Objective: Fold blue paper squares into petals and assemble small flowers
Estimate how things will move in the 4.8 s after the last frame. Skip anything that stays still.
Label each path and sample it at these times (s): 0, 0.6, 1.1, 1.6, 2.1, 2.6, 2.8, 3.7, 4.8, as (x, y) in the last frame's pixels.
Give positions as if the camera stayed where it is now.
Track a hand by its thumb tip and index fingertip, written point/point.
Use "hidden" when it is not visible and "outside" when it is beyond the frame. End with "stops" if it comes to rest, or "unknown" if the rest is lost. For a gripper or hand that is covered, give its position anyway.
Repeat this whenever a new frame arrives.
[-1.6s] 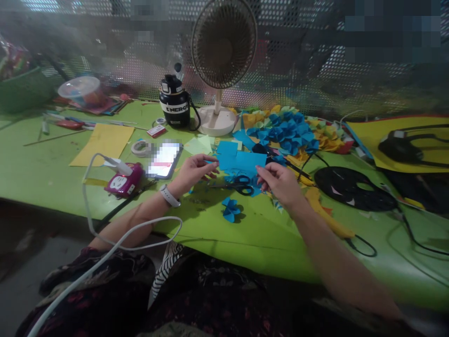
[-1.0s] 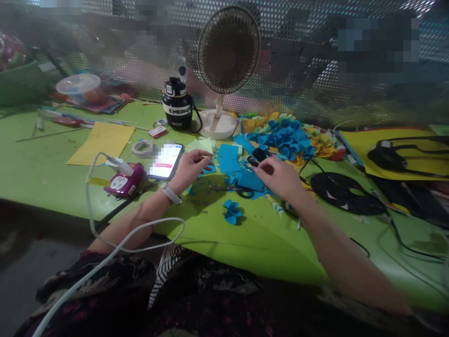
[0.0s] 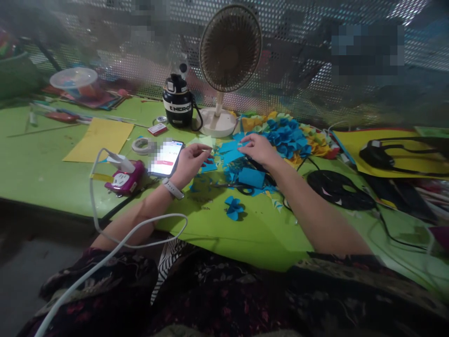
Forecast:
blue paper rectangle: (251, 177) (251, 177) (250, 177) (237, 176) (201, 135) (211, 147) (218, 156) (218, 158) (223, 164)
long blue paper strip: (245, 141) (245, 141) (245, 141) (245, 141) (245, 141) (245, 141) (245, 141) (251, 123) (272, 108)
left hand: (210, 151)/(211, 151) (218, 158)/(217, 158) (232, 175)/(231, 173) (240, 184)/(236, 178) (206, 138)/(199, 140) (218, 152)/(208, 148) (222, 161)/(215, 156) (222, 163)/(217, 158) (220, 162)/(220, 156)
right hand: (238, 151)/(240, 145) (255, 164)/(258, 163) (258, 177)/(264, 178) (243, 180)/(250, 183) (249, 190)/(244, 183) (251, 182)/(248, 179) (260, 146)/(256, 146) (252, 118)/(255, 115) (280, 99)/(287, 94)

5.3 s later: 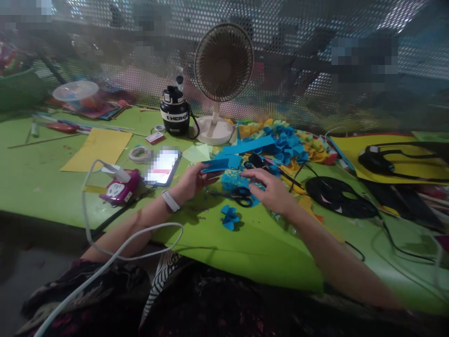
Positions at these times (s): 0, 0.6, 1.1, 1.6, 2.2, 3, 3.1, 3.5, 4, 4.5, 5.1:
black-handled scissors: (236, 196) (238, 193) (255, 188) (247, 192) (240, 195) (238, 194) stops
left hand: (211, 164)/(214, 164) (219, 170)/(217, 170) (218, 169)/(213, 167) (218, 167)/(216, 169) (222, 174)/(220, 172) (224, 175)/(220, 175) stops
right hand: (251, 183)/(238, 175) (247, 202)/(244, 196) (257, 197)/(258, 191) (236, 197)/(246, 194) (230, 199)/(242, 197) stops

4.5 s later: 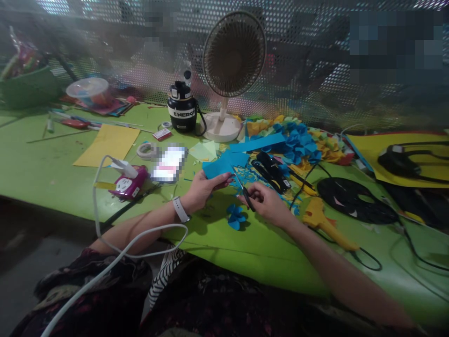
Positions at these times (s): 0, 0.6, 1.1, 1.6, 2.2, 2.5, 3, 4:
blue paper rectangle: (217, 168) (219, 170) (222, 171) (221, 175) (221, 182) (219, 185) (221, 187) (218, 191)
black-handled scissors: (245, 193) (245, 191) (246, 191) (247, 190) (248, 191) (255, 185) (247, 191) (244, 194)
left hand: (230, 174)/(227, 172) (232, 175)/(229, 175) (234, 177)/(230, 177) (211, 155)/(224, 159) (225, 174)/(227, 164) (225, 176)/(227, 167) (227, 176)/(229, 169) (230, 179)/(233, 174)
right hand: (234, 198)/(249, 199) (235, 198)/(250, 199) (236, 198)/(249, 199) (239, 196)/(249, 200) (241, 193)/(248, 203) (249, 188)/(255, 195) (246, 197)/(252, 196) (243, 188)/(242, 188)

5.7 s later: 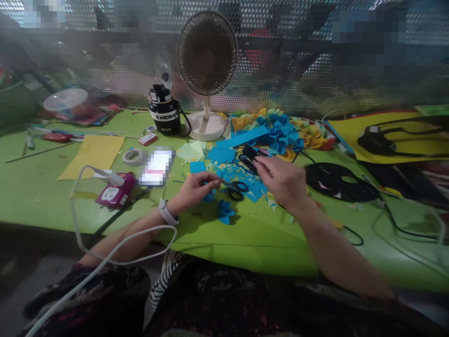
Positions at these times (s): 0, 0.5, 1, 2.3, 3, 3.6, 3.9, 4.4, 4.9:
thin blue paper sliver: (251, 160) (290, 152) (272, 159) (251, 173) (228, 177) stops
left hand: (223, 183)/(221, 185) (218, 176)/(216, 174) (217, 174)/(215, 172) (217, 173)/(216, 174) stops
right hand: (257, 163)/(253, 160) (294, 156)/(289, 156) (277, 163)/(274, 166) (255, 173)/(256, 175) (239, 182)/(233, 181) stops

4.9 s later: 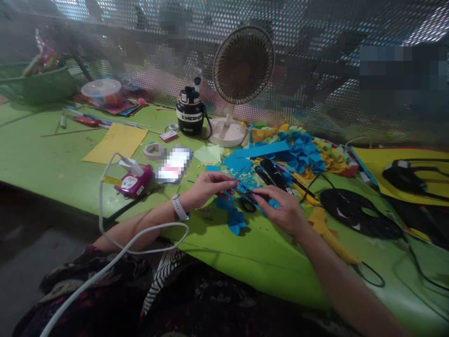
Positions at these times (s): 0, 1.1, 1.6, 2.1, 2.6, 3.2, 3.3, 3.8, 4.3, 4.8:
thin craft stick: (232, 183) (233, 185) (233, 185) (234, 186) (235, 188) stops
left hand: (238, 183)/(236, 183) (239, 185)/(236, 185) stops
right hand: (255, 196)/(249, 194) (255, 198)/(249, 196) (254, 199)/(248, 198) (248, 201)/(244, 191) (245, 203)/(240, 192) (249, 200)/(238, 196) (247, 202)/(238, 196) (246, 202)/(237, 197) (245, 202)/(239, 198) (247, 198)/(242, 196)

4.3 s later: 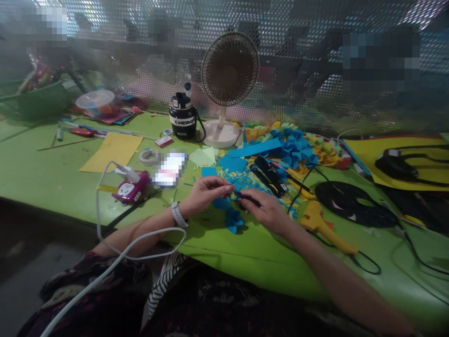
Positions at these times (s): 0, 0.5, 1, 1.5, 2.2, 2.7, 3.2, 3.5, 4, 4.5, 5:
left hand: (234, 189)/(229, 190) (234, 188)/(229, 188) (233, 187)/(227, 189) (234, 188)/(227, 191) (233, 188)/(229, 189) (234, 188)/(229, 191) (235, 187)/(225, 192) (233, 185)/(223, 191) (228, 177)/(221, 185) (223, 169)/(217, 180) (235, 185)/(228, 196)
right hand: (241, 201)/(235, 197) (242, 197)/(237, 195) (242, 198)/(237, 193) (239, 203)/(235, 195) (242, 199)/(236, 198) (240, 202)/(234, 197) (240, 202)/(234, 197) (240, 202)/(233, 198) (241, 203)/(234, 199) (246, 198)/(245, 194) (236, 201)/(236, 203)

